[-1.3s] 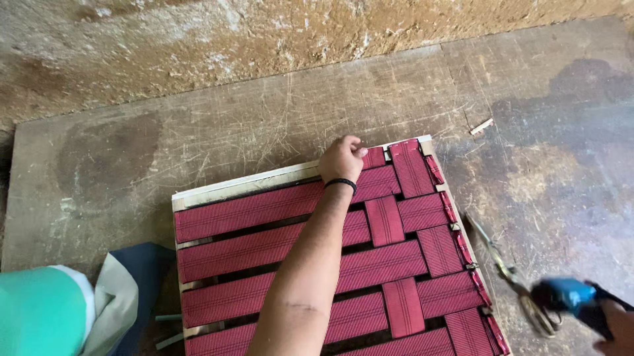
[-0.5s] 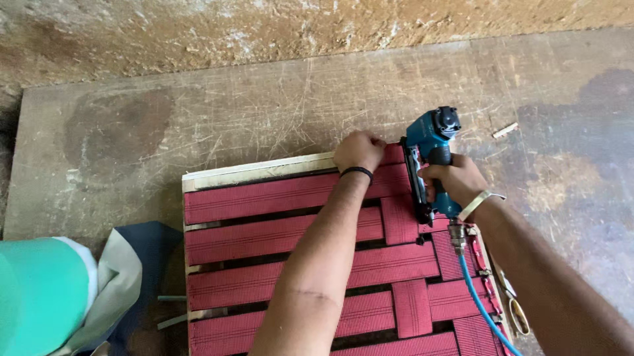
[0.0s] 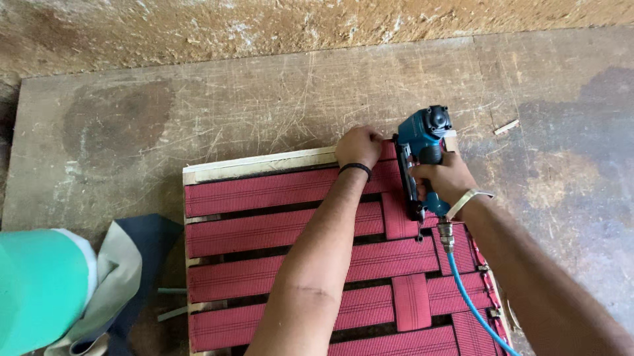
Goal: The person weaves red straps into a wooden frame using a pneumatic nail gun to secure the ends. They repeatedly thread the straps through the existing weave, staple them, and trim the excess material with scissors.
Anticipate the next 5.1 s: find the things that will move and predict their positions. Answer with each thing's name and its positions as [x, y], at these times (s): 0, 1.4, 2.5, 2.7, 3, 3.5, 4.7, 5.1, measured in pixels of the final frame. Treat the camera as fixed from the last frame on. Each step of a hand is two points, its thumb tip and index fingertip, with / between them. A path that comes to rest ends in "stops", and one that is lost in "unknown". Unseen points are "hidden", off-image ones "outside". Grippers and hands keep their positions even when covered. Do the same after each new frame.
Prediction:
blue pneumatic staple gun: [424, 156] [419, 166] [499, 266] [510, 283] [553, 314] outside [608, 351] outside
red webbing strap: [398, 216] [407, 272] stops
left hand: [379, 138]/[379, 137] [352, 135]/[353, 121] [384, 167]/[383, 167] [478, 306]/[474, 269] [512, 344]/[522, 289] outside outside outside
right hand: [414, 169]/[416, 165] [404, 177]/[408, 182] [496, 272]/[481, 258] [515, 299]/[479, 273] [546, 332]/[509, 297] [580, 348]/[557, 332] [580, 335]/[566, 323] [594, 347]/[574, 332]

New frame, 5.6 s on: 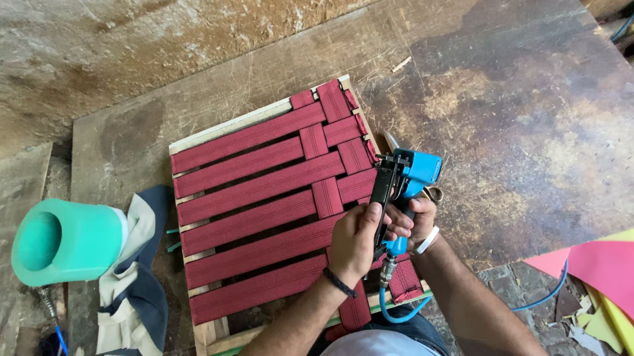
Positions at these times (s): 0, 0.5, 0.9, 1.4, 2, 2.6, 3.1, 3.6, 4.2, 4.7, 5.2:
blue pneumatic staple gun: [402, 193] [395, 190] [351, 165] [357, 170] stops
red webbing strap: [327, 197] [327, 197] [347, 276] [356, 261] [360, 262] [353, 270] [363, 262] [363, 259] [362, 255] [368, 262] [365, 255]
left hand: [377, 204]/[388, 218] [355, 199]/[375, 207] [334, 270]/[323, 279] [330, 243]/[344, 245] [357, 249]/[363, 248] [355, 292]/[354, 279] [361, 308]/[355, 311] [332, 278]/[334, 287] [352, 272]/[346, 283] [369, 241]/[372, 250] [369, 250]/[372, 265]
right hand: [416, 202]/[389, 196] [397, 196]/[372, 195] [353, 195]/[339, 173] [375, 287]/[368, 242] [374, 326]/[367, 262] [353, 281]/[353, 260] [349, 248]/[343, 261] [360, 279]/[377, 285] [365, 303]/[370, 303] [362, 307]/[375, 316] [392, 306]/[383, 257]

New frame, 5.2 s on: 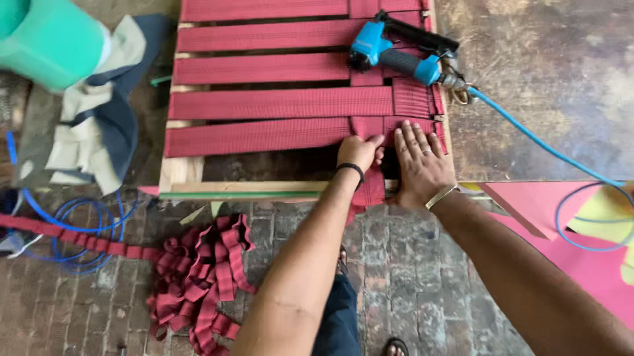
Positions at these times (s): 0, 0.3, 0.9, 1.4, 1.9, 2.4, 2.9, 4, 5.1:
blue pneumatic staple gun: [398, 53] [398, 53] [398, 53] [398, 53] [398, 53] [398, 53] [398, 53] [440, 222] [387, 205]
red webbing strap: [369, 163] [359, 137] [358, 153] [357, 162] [361, 164] [365, 160] [371, 156] [377, 154] [386, 159]
left hand: [384, 139]/[381, 158] [375, 147]/[373, 167] [366, 189]/[363, 203] [366, 195]/[353, 201] [368, 208]/[356, 214] [376, 197]/[371, 201] [389, 204]/[374, 184] [392, 198]/[382, 183] [387, 206]/[384, 207]
right hand: [394, 196]/[403, 135] [379, 159]/[381, 118] [375, 201]/[384, 127] [377, 190]/[384, 129] [381, 194]/[385, 126] [389, 198]/[398, 128] [348, 144]/[366, 92] [419, 217]/[426, 228] [366, 204]/[386, 210]

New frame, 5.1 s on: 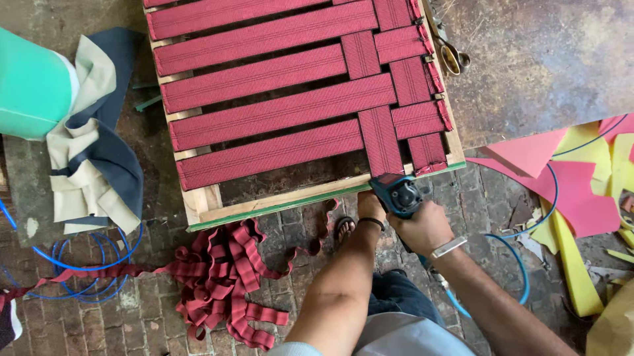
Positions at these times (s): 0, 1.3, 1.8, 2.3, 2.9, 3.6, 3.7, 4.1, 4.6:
blue pneumatic staple gun: [404, 206] [425, 208] [433, 207] [543, 147] [554, 52] stops
brass-handled scissors: [443, 42] [443, 42] [443, 42] [443, 42] [443, 42] [443, 90] [454, 107] [485, 140] [461, 149]
red webbing strap: [380, 143] [378, 147] [377, 147] [381, 145] [379, 160] [377, 152] [375, 154] [376, 151] [370, 146]
left hand: [389, 189]/[386, 187] [398, 188]/[386, 178] [398, 188]/[384, 177] [403, 185]/[388, 178] [395, 200]/[384, 204] [397, 193]/[380, 197] [394, 194]/[377, 200] [392, 193]/[379, 195] [384, 194]/[378, 193]
right hand: [391, 215]/[407, 214] [410, 209]/[423, 225] [422, 213]/[429, 224] [523, 162]/[528, 141] [455, 76]/[459, 57] [469, 105]/[457, 111] [469, 121]/[470, 131] [533, 159]/[529, 149] [502, 158]/[499, 147]

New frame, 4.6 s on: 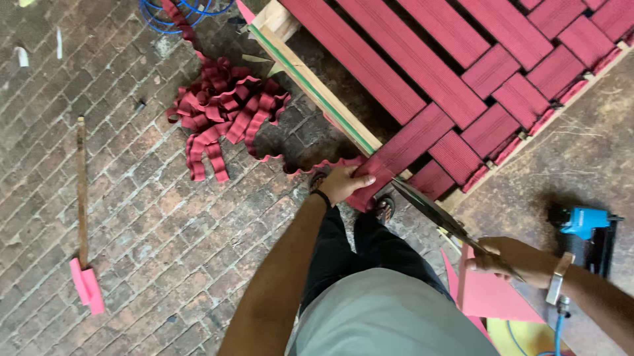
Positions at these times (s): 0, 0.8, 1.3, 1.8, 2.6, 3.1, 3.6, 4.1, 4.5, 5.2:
blue pneumatic staple gun: [582, 237] [582, 237] [582, 237] [582, 237] [592, 247] [433, 265] [381, 237] [371, 224] [370, 216] [581, 228]
brass-handled scissors: [451, 225] [405, 187] [398, 182] [455, 115] [480, 112] stops
red webbing strap: [408, 143] [410, 132] [411, 134] [414, 141] [417, 147] [412, 161] [421, 169] [419, 174] [425, 177] [425, 177]
long red webbing strap: [226, 109] [226, 109] [226, 109] [351, 178] [348, 182] [349, 195] [362, 202] [360, 202] [358, 193] [342, 180]
left hand: [371, 179]/[370, 178] [369, 174]/[369, 167] [367, 177]/[365, 175] [364, 183]/[362, 176] [395, 164]/[389, 157] [384, 178]/[381, 161] [386, 177]/[382, 166] [383, 180]/[381, 170] [380, 156]/[378, 151] [378, 120]/[372, 137]
right hand: [462, 261]/[472, 260] [408, 215]/[419, 221] [405, 215]/[414, 221] [452, 145]/[454, 156] [547, 255]/[602, 253] [406, 266]/[404, 269] [367, 232]/[358, 241] [355, 223]/[351, 231] [352, 216]/[351, 221] [550, 239]/[576, 242]

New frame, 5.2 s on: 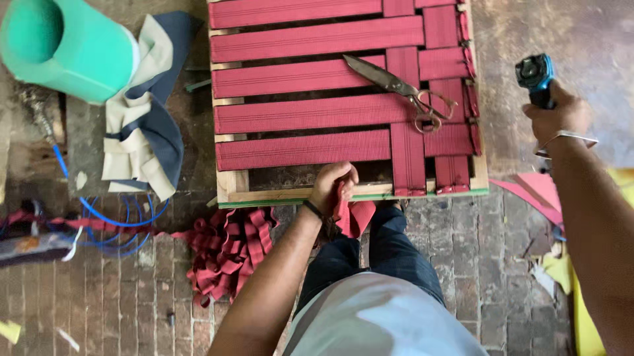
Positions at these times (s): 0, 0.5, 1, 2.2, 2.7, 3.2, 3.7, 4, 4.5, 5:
blue pneumatic staple gun: [537, 87] [538, 111] stops
brass-handled scissors: [404, 90] [404, 90] [404, 90] [404, 90] [404, 90] [404, 90] [404, 90] [404, 90] [406, 71] [456, 37]
long red webbing strap: [351, 212] [368, 179] [314, 151] [364, 165] [386, 182] [374, 189] [362, 191] [360, 187] [363, 158] [360, 95]
left hand: [344, 164]/[353, 179] [356, 105]/[374, 116] [242, 89]/[242, 95] [367, 157]/[369, 142] [337, 154]/[347, 148] [370, 172]/[362, 132] [365, 164]/[360, 136] [362, 151]/[364, 139] [364, 102]/[361, 99] [367, 57]/[364, 57]
right hand: [526, 112]/[544, 97] [407, 222]/[393, 189] [394, 220]/[399, 211] [382, 227]/[382, 207] [393, 190]/[394, 186] [375, 193]/[373, 188] [366, 178]/[365, 166] [366, 171]/[365, 164] [408, 89]/[427, 70] [349, 117]/[365, 81]

